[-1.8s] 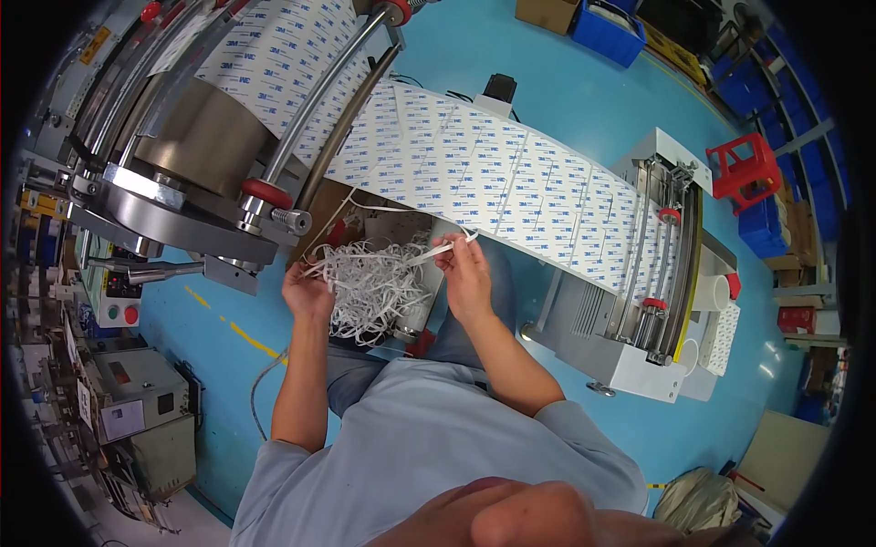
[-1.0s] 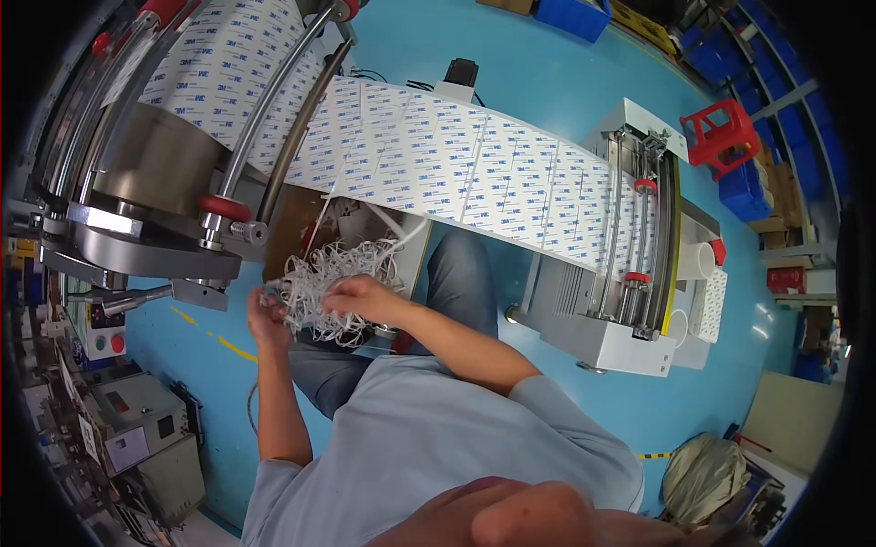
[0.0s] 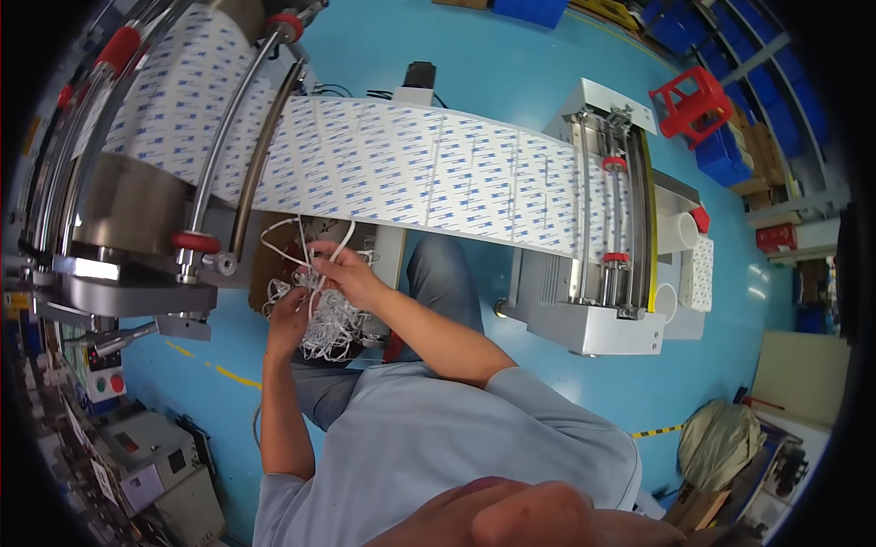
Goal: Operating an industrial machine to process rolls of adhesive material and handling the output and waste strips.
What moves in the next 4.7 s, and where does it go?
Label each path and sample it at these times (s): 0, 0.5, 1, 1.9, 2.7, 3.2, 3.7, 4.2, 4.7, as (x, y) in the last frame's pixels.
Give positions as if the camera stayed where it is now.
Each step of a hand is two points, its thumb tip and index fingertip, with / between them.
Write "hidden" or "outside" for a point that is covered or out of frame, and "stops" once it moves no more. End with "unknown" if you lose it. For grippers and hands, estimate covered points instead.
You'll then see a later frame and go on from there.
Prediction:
tangled bundle of white waste strips: (326, 315) (295, 312) (262, 304) (261, 316) (215, 284) (201, 289) (219, 290) (185, 294) (148, 288)
left hand: (315, 297)/(315, 299) (265, 310)/(275, 314) (197, 315)/(210, 309) (300, 215)/(295, 209) (194, 251)/(193, 253) (190, 288)/(198, 264) (188, 293)/(188, 282) (174, 304)/(174, 290) (136, 301)/(142, 297)
right hand: (318, 262)/(311, 248) (279, 268)/(277, 266) (249, 305)/(248, 303) (274, 285)/(280, 279) (209, 304)/(205, 296) (185, 286)/(178, 274) (246, 259)/(253, 221) (202, 263)/(192, 256) (149, 298)/(135, 289)

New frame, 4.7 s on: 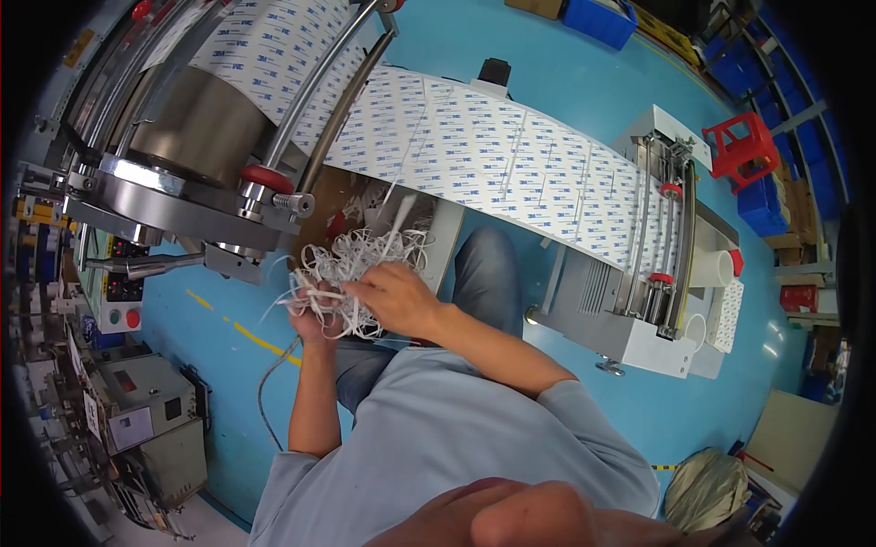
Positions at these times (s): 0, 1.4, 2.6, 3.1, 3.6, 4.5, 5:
tangled bundle of white waste strips: (348, 280) (326, 305) (257, 283) (225, 298) (155, 293) (133, 290) (110, 308)
left hand: (305, 289)/(316, 285) (297, 298)/(307, 293) (226, 255)/(229, 258) (204, 275)/(215, 274) (198, 217)/(170, 159) (133, 260)/(145, 253) (52, 322)/(44, 318)
right hand: (366, 298)/(351, 286) (345, 281)/(357, 275) (283, 263)/(294, 209) (251, 224)/(249, 214) (186, 251)/(187, 228) (129, 236)/(141, 198) (126, 209)/(128, 194)

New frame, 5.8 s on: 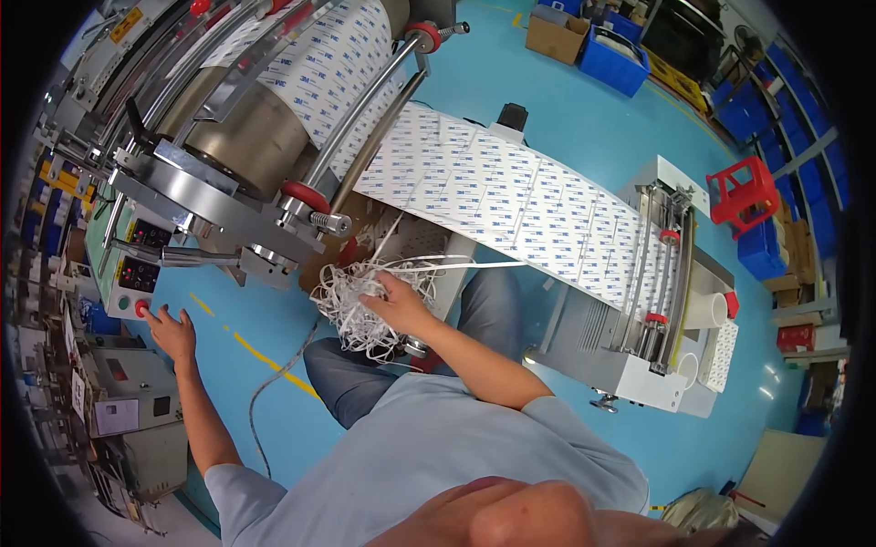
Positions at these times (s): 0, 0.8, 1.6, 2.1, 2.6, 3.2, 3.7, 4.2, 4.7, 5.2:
tangled bundle of white waste strips: (367, 304) (352, 320) (371, 346) (324, 347) (338, 331) (362, 340) (307, 299) (335, 271) (338, 273) (302, 284)
left hand: (175, 308)/(158, 302) (265, 305)/(256, 298) (377, 283)/(376, 279) (269, 333)/(271, 319) (159, 322)/(145, 320) (155, 325)/(141, 323) (350, 255)/(343, 231) (319, 267)/(312, 247) (326, 252)/(325, 247) (300, 268)/(295, 240)
right hand: (363, 295)/(368, 273) (377, 303)/(375, 286) (396, 306)/(397, 261) (363, 297)/(361, 285) (390, 272)/(393, 256) (378, 281)/(381, 273) (306, 282)/(306, 264) (334, 240)/(342, 221) (408, 273)/(405, 241) (365, 265)/(372, 246)

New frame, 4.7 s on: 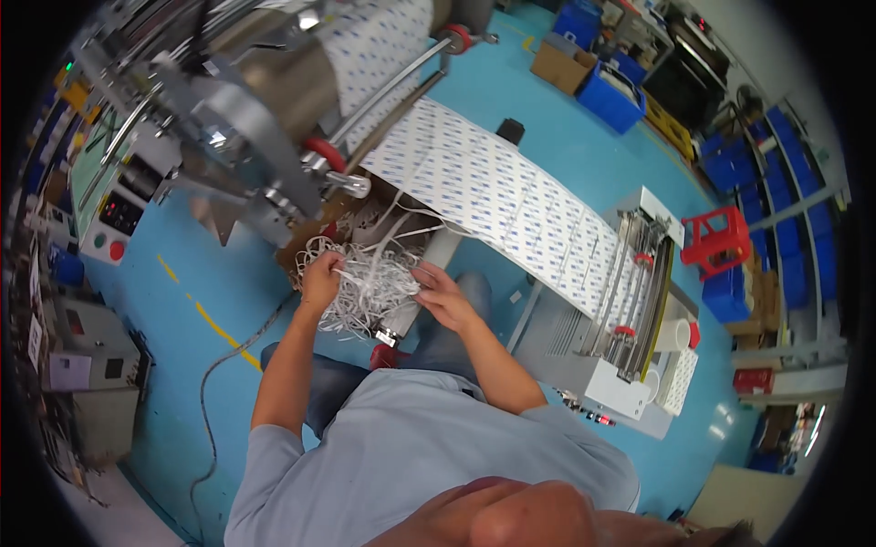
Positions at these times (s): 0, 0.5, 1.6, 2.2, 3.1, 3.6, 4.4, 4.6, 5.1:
tangled bundle of white waste strips: (367, 286) (359, 285) (359, 263) stops
left hand: (338, 263)/(338, 258) (314, 275)/(311, 244) (92, 318)/(96, 318) (60, 217)/(64, 217) (73, 163)/(74, 168) (98, 85)/(100, 87) (113, 69)/(113, 74) (113, 77)/(113, 81) (105, 117)/(108, 117)
right hand: (426, 296)/(424, 265) (379, 283)/(386, 264) unknown

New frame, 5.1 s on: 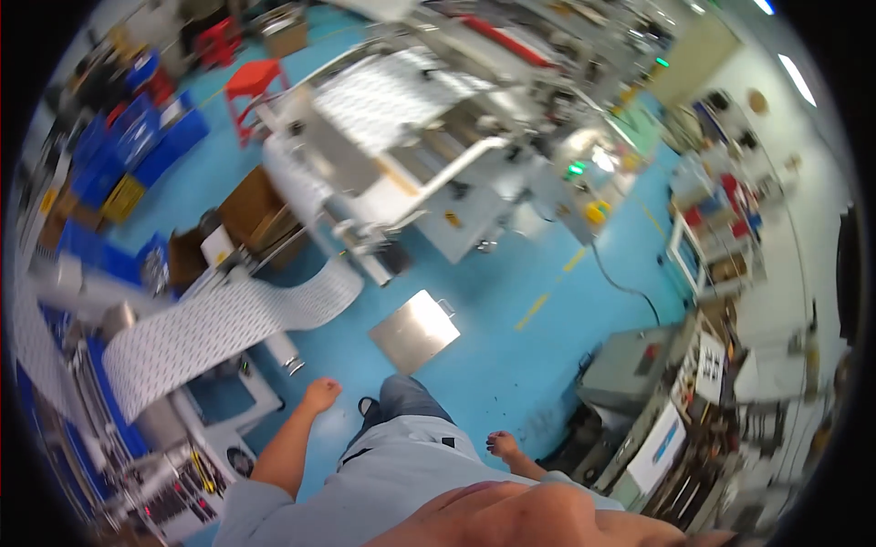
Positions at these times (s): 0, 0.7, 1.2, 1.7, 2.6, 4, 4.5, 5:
red plastic stool: hidden (610, 156) (610, 156) (610, 156) (610, 156) (614, 135) (613, 135) (611, 125)
left hand: (338, 389)/(332, 389) (570, 310)/(562, 310) (655, 244)/(649, 242) (634, 194)/(628, 194) (615, 158)/(612, 160) (606, 154)/(606, 157) (604, 158)/(604, 160) (594, 163)/(592, 162)
right hand: (487, 433)/(487, 434) (604, 314)/(599, 313) (651, 277)/(648, 277) (666, 213)/(664, 214) (653, 175)/(652, 176) (610, 132)/(610, 123) (615, 138)/(616, 133) (619, 92)/(618, 94)

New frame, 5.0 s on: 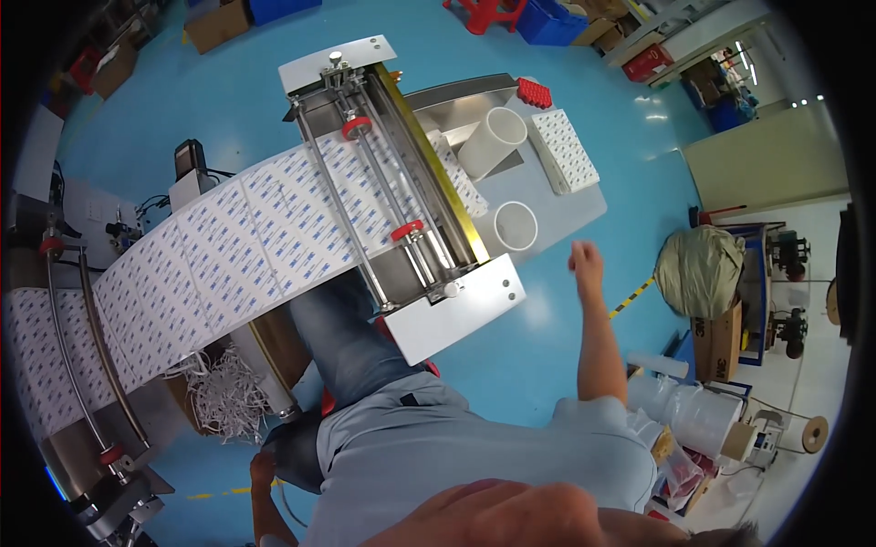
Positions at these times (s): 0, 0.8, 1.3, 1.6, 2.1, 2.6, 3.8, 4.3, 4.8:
cut 3M adhesive sheets: (456, 178) (448, 178) (449, 179) (448, 180) (450, 181) (450, 174) (541, 102) (401, 147) (341, 177)
left hand: (273, 462)/(268, 458) (267, 435)/(266, 435) (287, 423)/(282, 422) (288, 430)/(283, 427) (290, 428)/(287, 426) (292, 428)/(287, 426) (287, 427)/(284, 427) (373, 231)/(354, 199) (314, 245)/(311, 214)
right hand: (569, 245)/(566, 252) (478, 195)/(486, 191) (473, 192)/(473, 186) (454, 187)/(456, 182) (463, 186)/(466, 193) (467, 188)/(467, 184) (586, 157)/(579, 142) (495, 196)/(486, 177) (475, 210)/(454, 196)

